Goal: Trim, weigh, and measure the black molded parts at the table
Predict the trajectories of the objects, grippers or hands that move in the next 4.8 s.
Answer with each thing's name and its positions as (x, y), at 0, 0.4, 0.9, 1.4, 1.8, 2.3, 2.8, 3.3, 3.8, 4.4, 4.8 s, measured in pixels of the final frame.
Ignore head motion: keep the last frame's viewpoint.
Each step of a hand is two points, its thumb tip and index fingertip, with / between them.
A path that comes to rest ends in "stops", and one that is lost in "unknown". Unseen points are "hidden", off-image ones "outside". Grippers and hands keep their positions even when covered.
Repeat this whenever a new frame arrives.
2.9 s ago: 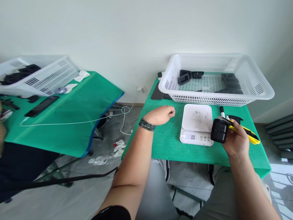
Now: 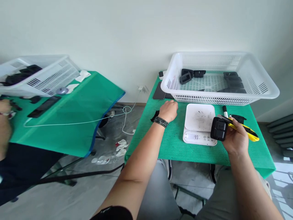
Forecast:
black molded plastic part: (219, 129) (219, 129) (220, 129) (220, 129) (222, 130) (219, 128) (218, 127) (217, 127) (219, 131) (209, 127) (197, 121)
yellow and black utility knife: (244, 129) (244, 129) (245, 130) (246, 130) (248, 131) (245, 130) (242, 127) (241, 128) (244, 129) (236, 132) (227, 121)
left hand: (173, 111)/(177, 111) (151, 93)/(153, 93) (158, 101)/(159, 102) (157, 103)/(158, 104) (157, 102)/(159, 103) (148, 95)/(152, 97) (182, 87)/(181, 90) (182, 96)/(179, 97) (187, 94)/(185, 90) unknown
right hand: (232, 120)/(232, 118) (232, 119)/(232, 118) (234, 119)/(233, 119) (234, 119)/(233, 119) (235, 120)/(235, 119) (233, 118)/(233, 118) (232, 117)/(232, 117) (231, 118)/(230, 117) (232, 122)/(231, 120) (228, 124)/(226, 120) (217, 114)/(219, 113)

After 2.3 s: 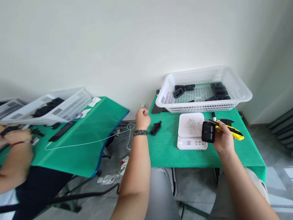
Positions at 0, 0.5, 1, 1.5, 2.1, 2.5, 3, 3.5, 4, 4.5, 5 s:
black molded plastic part: (208, 132) (207, 131) (206, 131) (206, 134) (195, 131) (184, 128) (176, 135) (177, 133) (178, 131) (179, 130) (179, 126)
yellow and black utility knife: (230, 130) (228, 128) (227, 129) (227, 130) (217, 132) (208, 124) (201, 126) (195, 128) (195, 130) (198, 132) (196, 137)
left hand: (146, 111)/(149, 112) (173, 101)/(173, 103) (174, 108)/(172, 109) (177, 106)/(176, 103) unknown
right hand: (218, 121)/(219, 121) (216, 120)/(218, 121) (216, 121)/(217, 121) (215, 124)/(216, 123) (208, 127)/(209, 123) (198, 119)/(202, 118) (193, 121)/(197, 120) (188, 125)/(191, 124) (189, 127)/(192, 126) (191, 128)/(194, 127) (192, 136)/(191, 135)

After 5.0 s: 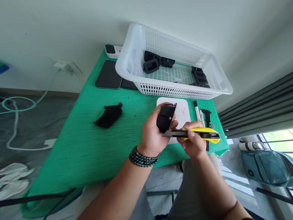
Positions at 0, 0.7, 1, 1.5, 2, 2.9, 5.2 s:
black molded plastic part: (166, 117) (181, 132) (185, 131) (186, 135) (175, 118) (183, 117) (158, 114)
yellow and black utility knife: (196, 133) (220, 123) (210, 123) (207, 120) (210, 123) (211, 129) hidden
left hand: (165, 104)/(170, 107) (176, 113)/(184, 118) (181, 118)/(181, 121) (181, 126)/(178, 128) (174, 114)/(166, 112) (189, 127)/(169, 98) (159, 111)/(152, 103)
right hand: (191, 132)/(188, 130) (214, 118)/(213, 116) (210, 120)/(205, 118) (207, 118)/(204, 116) (205, 116)/(202, 115) (206, 125)/(202, 120) unknown

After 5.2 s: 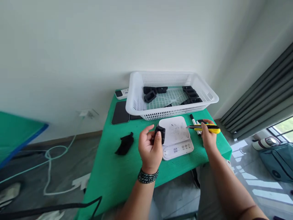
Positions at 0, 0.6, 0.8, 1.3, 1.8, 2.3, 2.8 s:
black molded plastic part: (160, 134) (154, 137) (153, 138) (149, 139) (152, 138) (152, 140) (151, 143)
yellow and black utility knife: hidden (206, 126) (202, 119) (212, 126) (205, 134) (204, 138) (203, 142)
left hand: (160, 132)/(154, 127) (156, 134)/(152, 128) (156, 135)/(152, 128) (152, 137)/(147, 129) (155, 137)/(150, 130) (155, 139)/(151, 130) (154, 141)/(150, 133)

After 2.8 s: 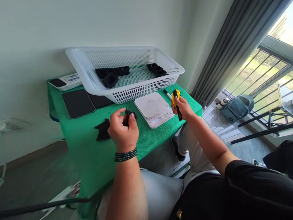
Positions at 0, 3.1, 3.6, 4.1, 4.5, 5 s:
yellow and black utility knife: (176, 103) hidden hidden (252, 167) (184, 95) (167, 100)

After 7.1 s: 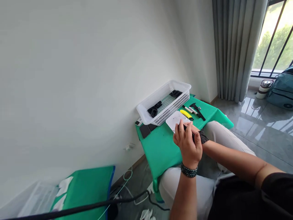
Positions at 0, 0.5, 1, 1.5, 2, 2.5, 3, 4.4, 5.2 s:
black molded plastic part: (187, 128) (188, 135) (189, 143) (190, 142) (185, 139) (182, 138) (182, 131) hidden hidden
black cloth scrap: (201, 136) (206, 150) (209, 161) (204, 151) (195, 130) (172, 129) (168, 131) (183, 127) (169, 134)
left hand: (197, 133)/(192, 122) (193, 139)/(194, 127) (188, 156)/(193, 151) (192, 145)/(190, 132) (191, 128)/(189, 116) (170, 127)/(174, 123) (161, 128)/(170, 129) (187, 131)/(188, 124) (172, 132)/(174, 133)

